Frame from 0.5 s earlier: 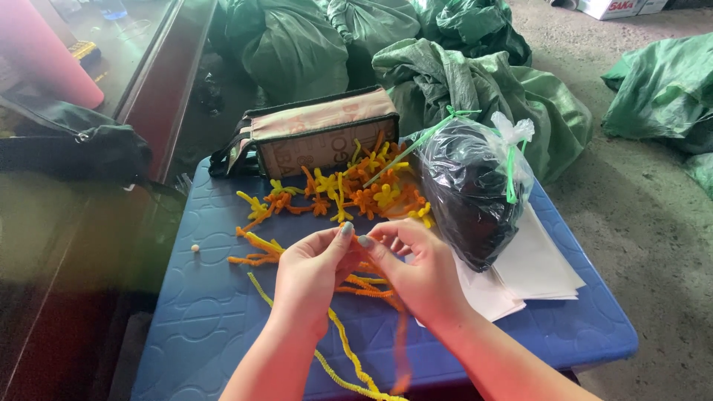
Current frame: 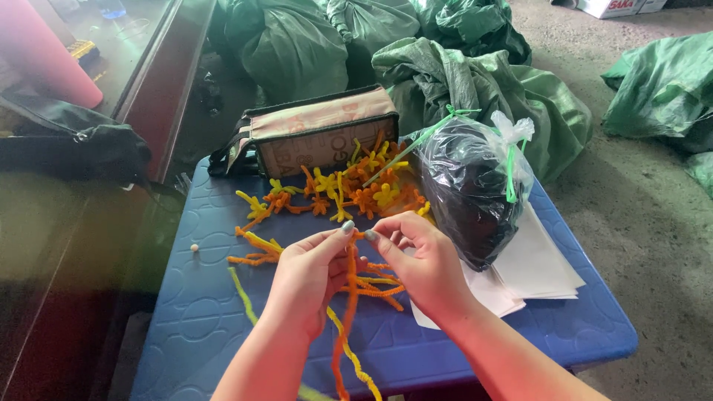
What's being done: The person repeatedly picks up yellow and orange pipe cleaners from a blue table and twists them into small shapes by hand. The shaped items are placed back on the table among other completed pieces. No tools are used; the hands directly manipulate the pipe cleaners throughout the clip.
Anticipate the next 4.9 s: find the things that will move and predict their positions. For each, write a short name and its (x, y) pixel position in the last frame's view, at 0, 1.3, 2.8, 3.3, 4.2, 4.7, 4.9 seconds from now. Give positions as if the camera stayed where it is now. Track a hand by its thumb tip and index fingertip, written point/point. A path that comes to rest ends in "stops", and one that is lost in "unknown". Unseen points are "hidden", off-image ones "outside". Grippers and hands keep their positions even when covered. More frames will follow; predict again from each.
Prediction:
orange pipe cleaner: (351, 299) (385, 177) (369, 236) (351, 282) (353, 289) stops
left hand: (351, 227)/(360, 236) (363, 236)/(370, 241) (352, 223)/(361, 228) (352, 220)/(359, 228) (357, 233)/(345, 215) (357, 229)/(341, 218) (353, 229)/(339, 218)
right hand: (371, 238)/(373, 238) (355, 251)/(356, 251) (373, 252)/(372, 245) (359, 277)/(352, 268) (367, 255)/(359, 245) (368, 250)/(366, 245) (370, 251)/(366, 242)

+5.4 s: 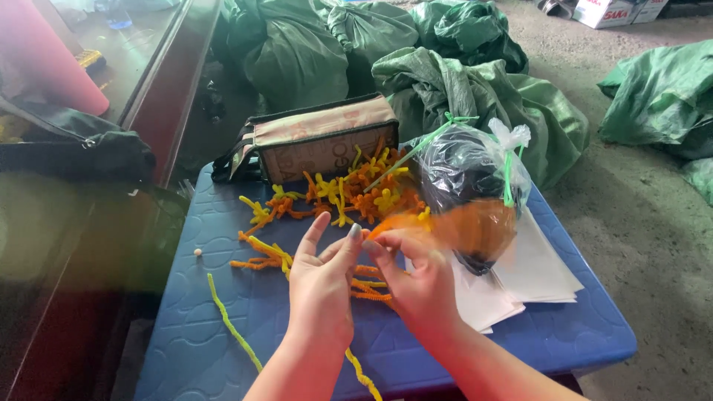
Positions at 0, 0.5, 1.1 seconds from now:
orange pipe cleaner: (407, 222) (399, 204) (394, 197)
left hand: (354, 231)/(328, 215) (312, 223)/(343, 221) (362, 239)/(366, 234)

